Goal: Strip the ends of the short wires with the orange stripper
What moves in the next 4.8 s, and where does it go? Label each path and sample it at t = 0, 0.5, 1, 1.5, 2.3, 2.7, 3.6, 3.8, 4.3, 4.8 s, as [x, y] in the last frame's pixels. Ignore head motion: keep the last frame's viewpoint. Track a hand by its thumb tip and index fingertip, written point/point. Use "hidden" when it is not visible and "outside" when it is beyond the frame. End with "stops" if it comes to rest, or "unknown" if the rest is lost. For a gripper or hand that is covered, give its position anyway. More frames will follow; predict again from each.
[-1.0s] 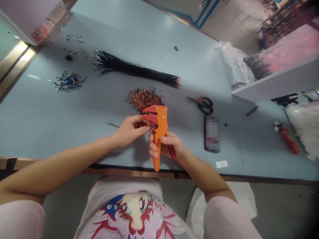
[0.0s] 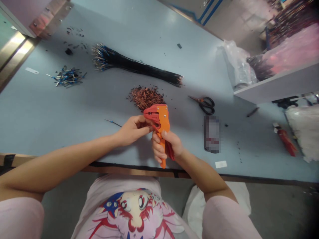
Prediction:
orange wire stripper: [163, 129] [167, 117] [160, 122] [146, 139] [137, 141] [140, 140] stops
short black wire with blue tip: [127, 126] [116, 108] [106, 116] [101, 110] [104, 114] [109, 126] [112, 105] [108, 107] [98, 114] [81, 119]
left hand: [157, 129]/[157, 127] [138, 109]/[140, 109] [132, 106]/[134, 104] [124, 99]/[125, 100] [140, 101]/[141, 103] [211, 59]/[195, 62] [162, 62]/[175, 56] [163, 57]/[181, 62] [159, 41]/[172, 48] [181, 32]/[184, 45]
right hand: [162, 132]/[159, 141] [171, 114]/[162, 122] [163, 127]/[154, 127] [147, 150]/[145, 140] [151, 138]/[150, 122] [273, 83]/[215, 47] [209, 114]/[190, 54] [218, 116]/[192, 56] [133, 129]/[170, 54] unknown

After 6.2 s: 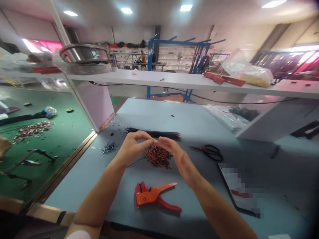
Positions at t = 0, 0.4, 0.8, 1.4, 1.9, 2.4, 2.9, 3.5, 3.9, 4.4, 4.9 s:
short black wire with blue tip: [137, 158] [134, 154] [126, 162] [133, 162] [135, 163] [136, 161] [131, 159] [129, 158] stops
left hand: [154, 141]/[154, 142] [157, 143]/[156, 142] [142, 160]/[141, 156] [138, 165]/[139, 163] [139, 164]/[143, 162] [141, 163]/[144, 163] [135, 160]/[134, 161] [132, 159]/[131, 161] [131, 161]/[130, 163] [131, 158]/[131, 160] [131, 160]/[132, 158]
right hand: [181, 156]/[161, 138] [161, 176]/[158, 144] [155, 167]/[155, 156] [149, 163]/[143, 157] [148, 162]/[147, 161] [149, 161]/[149, 164] [151, 158]/[152, 161] [154, 154]/[155, 157] [153, 156]/[154, 159] [156, 151]/[157, 155] [157, 153]/[157, 154]

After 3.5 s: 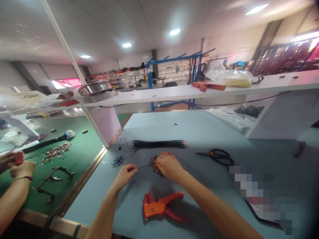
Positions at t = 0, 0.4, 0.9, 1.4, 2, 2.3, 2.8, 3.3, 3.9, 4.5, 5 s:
orange wire stripper: [162, 206] [162, 206] [162, 206] [162, 206] [162, 206] [162, 206] [172, 187] [178, 182] [175, 184] [175, 186] [177, 189]
short black wire with blue tip: [135, 169] [134, 172] [133, 169] [134, 170] [135, 176] [129, 168] [137, 165] [141, 175] [144, 176] [145, 178] [146, 180]
left hand: [138, 170]/[137, 172] [137, 172]/[137, 174] [136, 169]/[137, 171] [137, 171]/[138, 169] [148, 169]/[146, 159] [138, 165]/[139, 164] [145, 158]/[147, 156] [155, 171]/[157, 171] [157, 175]/[160, 175] [159, 177]/[162, 177] [161, 179]/[162, 182]
right hand: [157, 162]/[159, 166] [156, 164]/[158, 168] [158, 160]/[160, 164] [160, 162]/[161, 163] [149, 167]/[149, 168] [166, 176]/[167, 172] [178, 200]/[173, 187] [180, 189]/[173, 189] [176, 188]/[169, 189] [175, 190]/[170, 196] [174, 193]/[177, 203]

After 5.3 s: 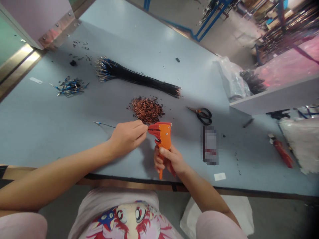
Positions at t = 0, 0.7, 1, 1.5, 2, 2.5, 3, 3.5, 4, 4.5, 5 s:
orange wire stripper: [165, 145] [169, 138] [167, 140] [165, 141] [164, 145] [164, 145] [164, 145] [166, 145] [172, 136] [148, 152] [150, 157]
short black wire with blue tip: [124, 128] [121, 123] [123, 120] [118, 123] [123, 126] [124, 127] [124, 127] [125, 129] [124, 124] [107, 118] [122, 130]
left hand: [146, 131]/[145, 134] [142, 125]/[144, 124] [142, 126]/[145, 125] [143, 127]/[145, 127] [145, 129]/[147, 130] [145, 130]/[147, 131] [144, 131]/[145, 132] [144, 131]/[146, 132] [143, 126]/[144, 127] [138, 122]/[139, 124] [147, 136]/[147, 138]
right hand: [160, 149]/[160, 156] [172, 143]/[163, 143] [169, 149]/[159, 146] [166, 151]/[157, 148] [164, 155]/[155, 153] [161, 155]/[155, 154] [158, 153]/[158, 157] [159, 152]/[162, 157] [175, 147]/[164, 142] [148, 160]/[150, 145] [163, 138]/[158, 137]

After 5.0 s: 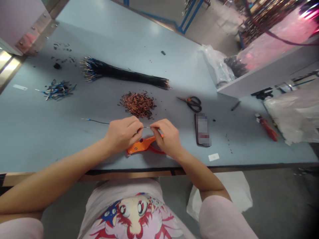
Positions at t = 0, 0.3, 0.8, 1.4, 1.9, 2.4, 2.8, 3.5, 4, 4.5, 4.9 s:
orange wire stripper: [146, 145] [146, 145] [145, 143] [151, 121] [153, 124] [154, 124] [153, 124] [153, 124] [148, 133] [153, 127] [156, 126]
short black wire with blue tip: [116, 125] [107, 117] [105, 113] [106, 114] [116, 119] [115, 120] [115, 120] [116, 120] [113, 126] [112, 123] [116, 119]
left hand: [140, 127]/[140, 129] [128, 112]/[130, 111] [126, 106]/[126, 105] [124, 104]/[125, 105] [133, 113]/[134, 116] [134, 115]/[134, 117] [133, 115]/[135, 117] [133, 115]/[135, 117] stops
right hand: [155, 127]/[151, 127] [160, 119]/[155, 110] [149, 148]/[149, 139] [156, 126]/[148, 127] [155, 134]/[148, 132] [154, 134]/[149, 132] [153, 134]/[149, 132] [151, 137]/[149, 135] [148, 140]/[150, 144] [151, 139]/[151, 138] [154, 139]/[150, 137]

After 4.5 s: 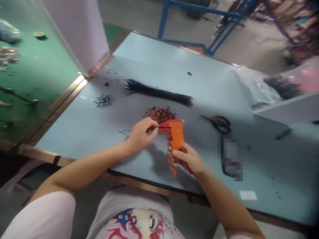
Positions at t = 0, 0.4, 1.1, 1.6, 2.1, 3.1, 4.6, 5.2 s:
orange wire stripper: [176, 141] [178, 141] [180, 140] [181, 137] [179, 139] [178, 143] [183, 139] [161, 156]
short black wire with blue tip: [140, 131] [143, 128] [142, 129] [142, 125] [141, 124] [144, 128] [142, 127] [144, 130]
left hand: [157, 129]/[158, 130] [158, 128]/[158, 132] [157, 127]/[157, 130] [155, 125]/[159, 125] [157, 126]/[159, 127] [158, 128]/[161, 129] [156, 124]/[157, 126] [160, 137]/[162, 137]
right hand: [172, 153]/[171, 152] [174, 153]/[170, 150] [177, 147]/[176, 149] [179, 148]/[174, 144] [177, 152]/[171, 146] [175, 154]/[170, 151] [182, 151]/[175, 147] [169, 150]/[169, 141]

